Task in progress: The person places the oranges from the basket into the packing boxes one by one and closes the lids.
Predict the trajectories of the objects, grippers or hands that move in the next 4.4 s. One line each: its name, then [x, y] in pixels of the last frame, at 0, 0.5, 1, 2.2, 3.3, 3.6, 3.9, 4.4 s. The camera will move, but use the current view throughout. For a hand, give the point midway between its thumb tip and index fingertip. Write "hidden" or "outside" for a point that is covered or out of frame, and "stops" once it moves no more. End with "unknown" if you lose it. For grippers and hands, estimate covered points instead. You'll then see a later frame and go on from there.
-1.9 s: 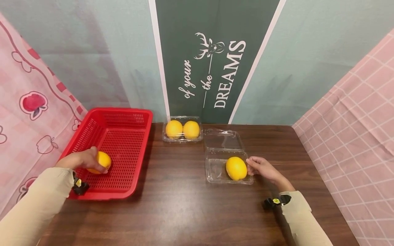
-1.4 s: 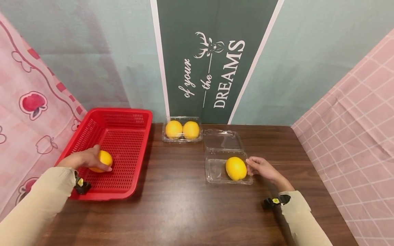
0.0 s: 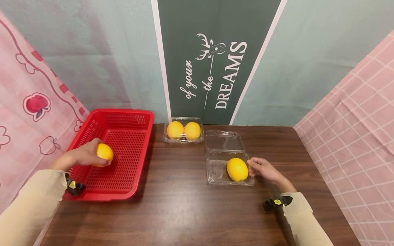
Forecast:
orange: [103, 154] [103, 150] [103, 147] [117, 148] [136, 150] [141, 151] [144, 152] [153, 156]
left hand: [106, 156] [106, 151] [108, 149] [122, 151] [142, 155] [147, 154] [151, 156] [160, 160]

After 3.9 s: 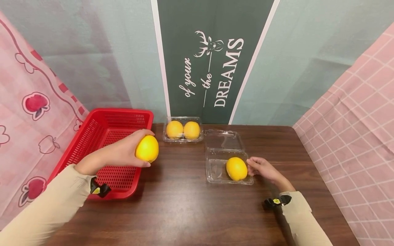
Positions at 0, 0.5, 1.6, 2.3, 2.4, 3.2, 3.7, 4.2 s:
orange: [147, 149] [156, 152] [174, 151] [186, 153] [188, 153] [207, 154] [213, 156] [219, 159]
left hand: [154, 152] [164, 156] [180, 155] [193, 155] [195, 155] [214, 157] [221, 159] [226, 162]

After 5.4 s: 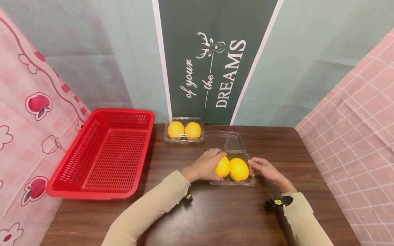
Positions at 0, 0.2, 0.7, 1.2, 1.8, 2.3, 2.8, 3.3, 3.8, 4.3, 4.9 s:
left hand: [229, 169] [230, 168] [230, 168] [230, 168] [231, 168] [231, 164] [225, 151] [217, 148] [213, 146] stops
right hand: [254, 167] [255, 166] [255, 166] [254, 166] [254, 168] [254, 168] [254, 167] [254, 166] [254, 161] [252, 154] [249, 153]

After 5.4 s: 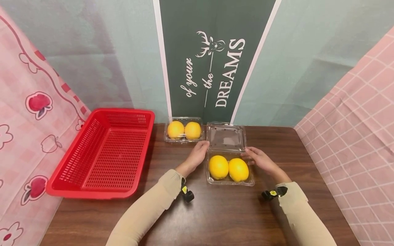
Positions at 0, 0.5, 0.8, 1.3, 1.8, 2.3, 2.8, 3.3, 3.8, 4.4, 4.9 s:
left hand: [212, 143] [211, 138] [211, 139] [212, 139] [215, 145] [215, 150] [213, 162] [214, 169] [214, 174] [216, 178] [216, 179]
right hand: [250, 150] [254, 144] [256, 143] [257, 145] [259, 147] [259, 152] [259, 160] [258, 176] [260, 184] stops

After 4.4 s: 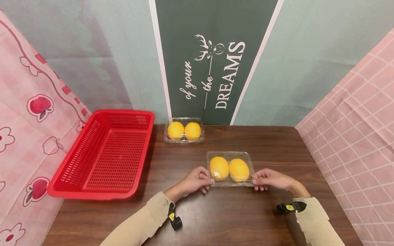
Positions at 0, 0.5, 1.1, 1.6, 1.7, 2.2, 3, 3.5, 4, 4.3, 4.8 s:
orange: [219, 168] [219, 168] [219, 168] [219, 168] [219, 168] [219, 168] [220, 167] [215, 165] [204, 165] [194, 165] [182, 162]
clear plastic clamshell box: [230, 169] [230, 169] [230, 169] [230, 169] [230, 169] [231, 167] [230, 167] [226, 166] [214, 166] [204, 165] [192, 162]
orange: [239, 170] [239, 170] [239, 170] [239, 170] [239, 170] [239, 170] [240, 168] [235, 167] [223, 168] [214, 167] [201, 163]
left hand: [216, 182] [216, 183] [216, 184] [217, 184] [217, 183] [218, 182] [217, 180] [212, 175] [198, 177] [188, 176] [174, 173]
right hand: [261, 187] [261, 187] [262, 188] [262, 187] [262, 187] [263, 185] [257, 172] [253, 170] [239, 170] [229, 169] [216, 168]

